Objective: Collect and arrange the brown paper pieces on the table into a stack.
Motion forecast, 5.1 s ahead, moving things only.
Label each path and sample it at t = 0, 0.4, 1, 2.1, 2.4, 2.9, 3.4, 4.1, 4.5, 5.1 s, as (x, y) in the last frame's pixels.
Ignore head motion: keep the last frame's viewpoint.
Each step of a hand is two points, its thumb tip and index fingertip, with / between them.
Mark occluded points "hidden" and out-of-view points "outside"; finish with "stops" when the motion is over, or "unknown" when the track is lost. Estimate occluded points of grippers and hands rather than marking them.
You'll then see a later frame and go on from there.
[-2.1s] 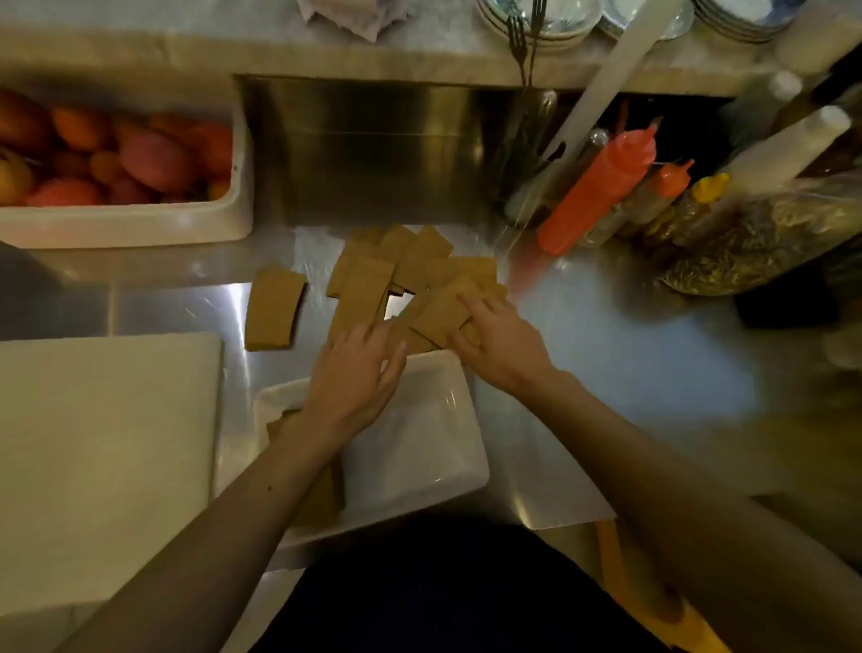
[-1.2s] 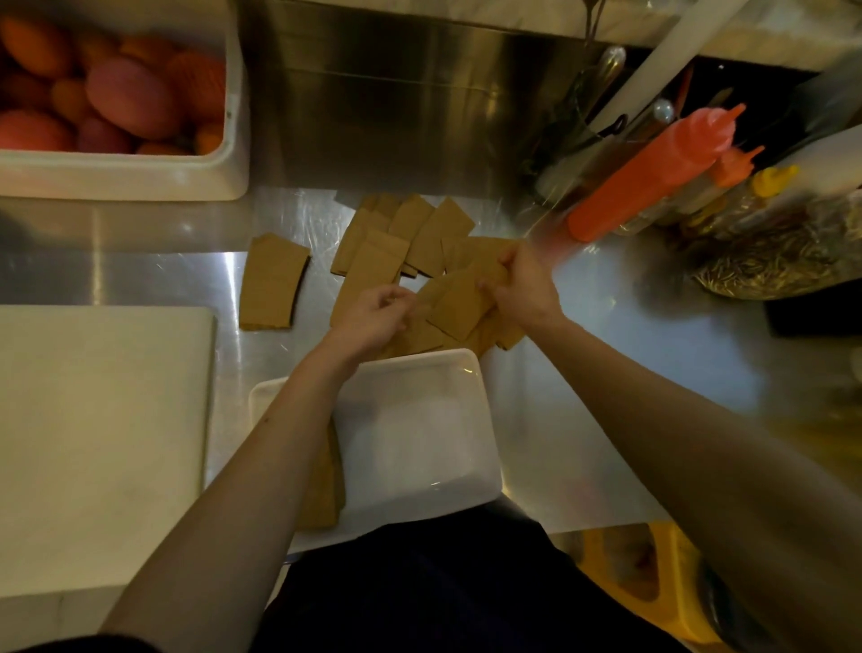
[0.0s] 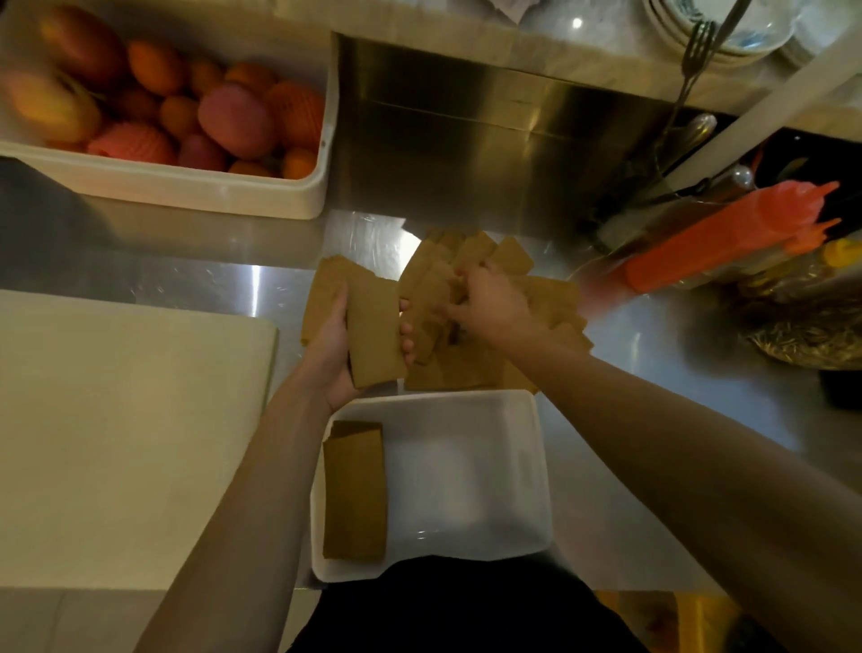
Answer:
stack of brown paper sleeves: (374, 331) (366, 332) (366, 334) (420, 339) (471, 387) (486, 484) (443, 529) (368, 477) (336, 458) (338, 444)
few brown paper sleeves: (427, 310) (429, 310) (442, 303) (483, 326) (498, 377) hidden hidden hidden hidden hidden
few brown paper sleeves: hidden hidden hidden hidden hidden hidden (439, 366) (439, 366) (441, 370) (486, 350)
left hand: (351, 281)/(413, 309) (342, 281)/(405, 307) (342, 281)/(405, 307) (402, 273)/(454, 288) (458, 319)/(516, 339) (468, 408)/(513, 420) (405, 450)/(448, 458) (343, 374)/(385, 404) (323, 363)/(352, 387) (329, 351)/(358, 374)
right hand: (435, 303)/(460, 278) (424, 315)/(453, 278) (446, 298)/(460, 261) (498, 314)/(497, 278) (501, 361)/(502, 310) (535, 421)/(543, 374) (493, 427)/(493, 398) (444, 360)/(433, 337) (400, 378)/(390, 350) (459, 344)/(450, 308)

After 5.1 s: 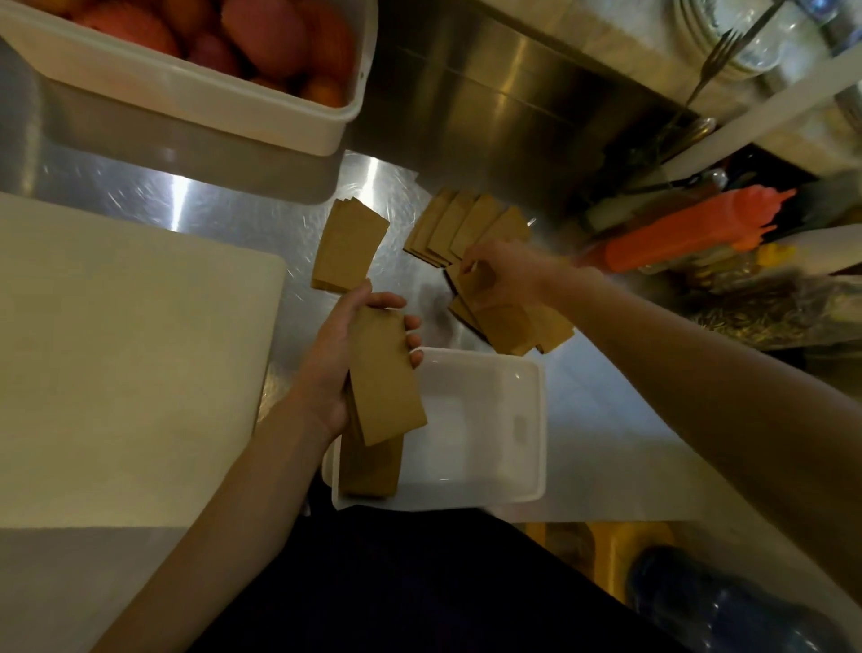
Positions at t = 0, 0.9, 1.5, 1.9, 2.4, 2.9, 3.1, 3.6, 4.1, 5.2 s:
stack of brown paper sleeves: (385, 376) (392, 374) (392, 375) (388, 370) (395, 365) (427, 363) (453, 381) (551, 444) (544, 445) (475, 345)
few brown paper sleeves: (493, 308) (499, 315) (518, 309) (511, 306) (523, 300) (554, 306) (540, 344) (544, 434) hidden hidden
few brown paper sleeves: hidden hidden hidden hidden hidden hidden hidden hidden (579, 331) (543, 306)
left hand: (381, 284)/(408, 309) (391, 283)/(416, 308) (394, 284)/(418, 310) (392, 281)/(417, 305) (401, 277)/(421, 300) (439, 275)/(458, 302) (461, 286)/(493, 321) (561, 359)/(579, 374) (544, 367)/(549, 378) (477, 285)/(489, 275)
right hand: (474, 298)/(464, 264) (477, 298)/(457, 279) (501, 294)/(487, 252) (489, 281)/(482, 253) (517, 275)/(512, 246) (577, 275)/(579, 253) (557, 315)/(556, 288) (546, 403)/(549, 356) (594, 354)/(595, 324) (533, 291)/(532, 265)

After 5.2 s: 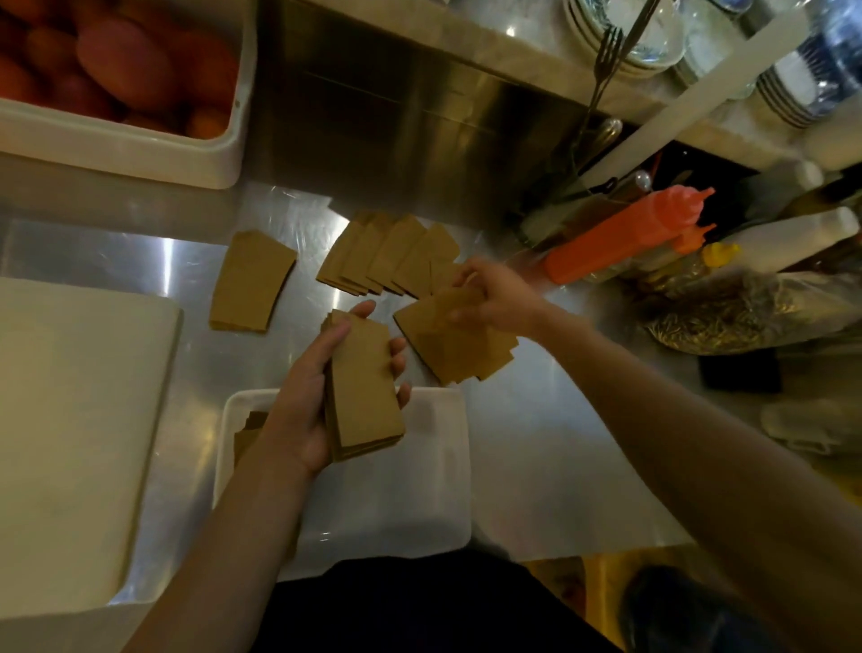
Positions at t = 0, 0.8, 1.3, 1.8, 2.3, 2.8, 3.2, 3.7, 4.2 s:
stack of brown paper sleeves: (364, 384) (354, 371) (364, 374) (389, 392) (379, 391) (380, 394) (401, 395) (452, 408) (468, 405)
few brown paper sleeves: (462, 330) (440, 339) (468, 322) (399, 391) hidden hidden hidden hidden hidden
bunch of brown paper sleeves: hidden hidden hidden hidden (444, 342) (442, 344) (465, 351) (494, 357) (478, 358)
left hand: (355, 319)/(381, 305) (349, 310)/(371, 297) (344, 300)/(382, 299) (376, 322)/(430, 339) (369, 311)/(404, 327) (361, 306)/(407, 327) (387, 305)/(425, 326) (428, 321)/(470, 339) (455, 315)/(482, 333)
right hand: (452, 314)/(450, 286) (427, 328)/(420, 304) (469, 300)/(468, 272) (393, 362)/(395, 311) (448, 326)/(464, 275) (440, 347)/(423, 300) (449, 349)/(463, 306) (495, 349)/(520, 325) (478, 345)/(516, 320)

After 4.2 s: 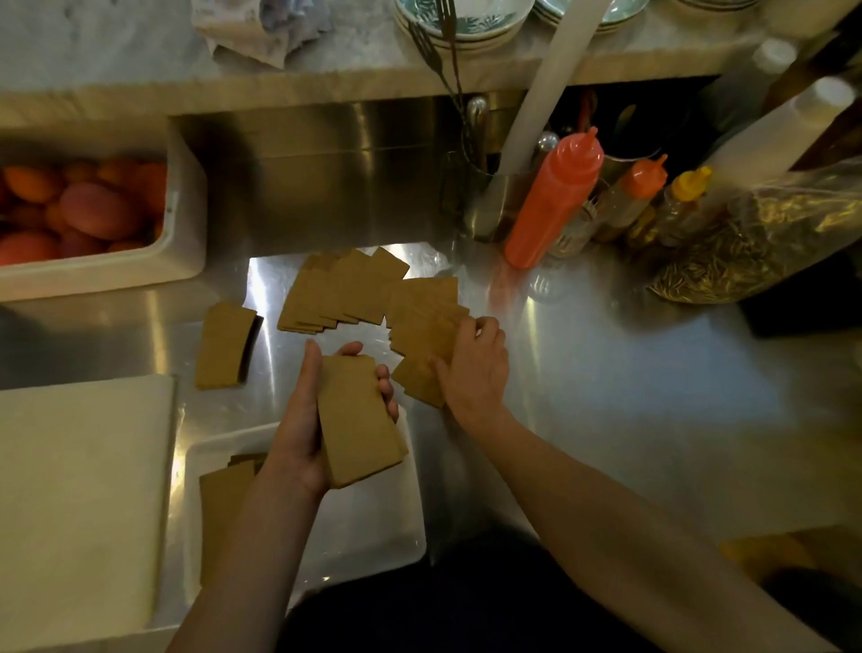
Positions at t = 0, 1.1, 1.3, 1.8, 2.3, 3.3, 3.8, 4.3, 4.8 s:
stack of brown paper sleeves: (358, 419) (359, 421) (346, 417) (342, 416) (346, 422) (417, 465) (389, 516) (317, 528) (306, 523)
bunch of brown paper sleeves: (431, 366) (443, 350) (436, 349) (439, 354) (470, 351) (459, 400) (416, 418) (354, 434) (348, 435)
left hand: (320, 338)/(367, 347) (322, 341)/(368, 347) (305, 340)/(354, 345) (306, 340)/(352, 345) (313, 346)/(356, 348) (390, 385)/(436, 384) (384, 451)/(429, 422) (316, 499)/(367, 420) (313, 489)/(367, 421)
right hand: (431, 353)/(466, 319) (438, 345)/(415, 320) (437, 342)/(403, 317) (433, 356)/(393, 325) (462, 344)/(450, 305) (463, 377)/(441, 330) (442, 379)/(418, 356) (408, 383)/(370, 378) (405, 369)/(368, 393)

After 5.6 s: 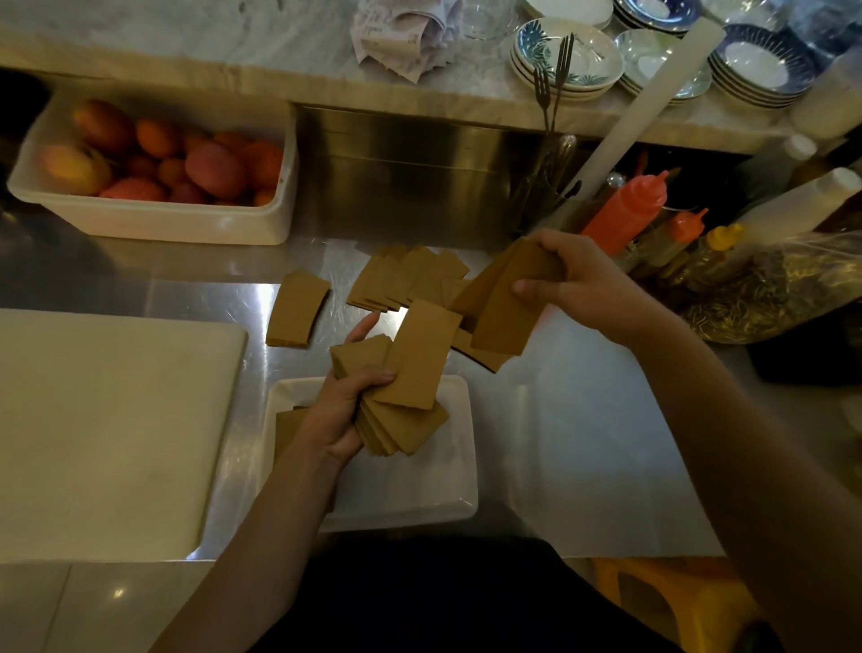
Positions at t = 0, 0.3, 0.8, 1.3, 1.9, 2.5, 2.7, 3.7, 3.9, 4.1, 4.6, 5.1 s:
stack of brown paper sleeves: (388, 397) (384, 389) (401, 392) (421, 399) (402, 380) (411, 360) (409, 359) (410, 361) (412, 362) (414, 364) (418, 370) (411, 366)
bunch of brown paper sleeves: (509, 299) (504, 307) (446, 348) (424, 384) hidden hidden hidden hidden hidden hidden hidden hidden
few brown paper sleeves: hidden hidden hidden hidden (471, 333) (469, 319) (489, 300) (486, 306) (493, 311) (497, 325) (494, 341) (488, 341)
left hand: (403, 375)/(387, 317) (395, 372)/(380, 310) (418, 361)/(408, 311) (413, 339)/(441, 345) (377, 314)/(409, 323) (398, 299)/(419, 307) (396, 298)/(416, 306) (404, 304)/(419, 308) (408, 304)/(422, 308) (410, 305)/(423, 309) (415, 311)/(427, 313) (408, 308)/(420, 310)
right hand: (515, 282)/(510, 252) (503, 288)/(496, 255) (442, 329)/(439, 289) (418, 342)/(419, 299) (476, 342)/(479, 309) (472, 337)/(472, 319) (486, 322)/(497, 316) (496, 328)/(506, 285) (507, 316)/(509, 301) (502, 336)/(503, 333) (490, 349)/(475, 314) (474, 345)/(456, 324)

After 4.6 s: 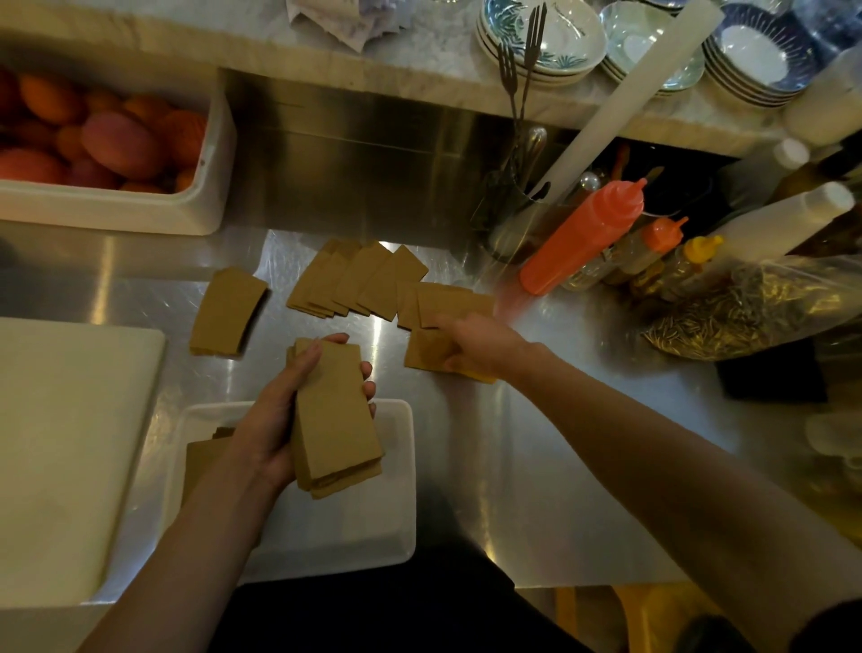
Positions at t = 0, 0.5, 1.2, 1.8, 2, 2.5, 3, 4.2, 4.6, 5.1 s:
stack of brown paper sleeves: (335, 416) (328, 411) (337, 415) (318, 406) (319, 405) (329, 419) (307, 417) (344, 454) (342, 458) (417, 444)
few brown paper sleeves: (447, 355) (441, 355) (469, 387) (478, 324) (476, 323) (478, 378) (446, 355) (353, 440) hidden hidden
left hand: (329, 351)/(357, 341) (321, 347)/(348, 338) (333, 354)/(359, 342) (309, 343)/(338, 333) (311, 342)/(339, 331) (323, 359)/(351, 343) (293, 356)/(325, 340) (313, 382)/(373, 396) (326, 385)/(367, 396) (448, 409)/(407, 373)
right hand: (443, 365)/(429, 324) (426, 359)/(408, 334) (460, 389)/(441, 344) (466, 303)/(464, 290) (471, 311)/(466, 277) (458, 371)/(445, 337) (436, 348)/(410, 318) (324, 415)/(349, 345) (357, 449)/(390, 404) (456, 416)/(443, 402)

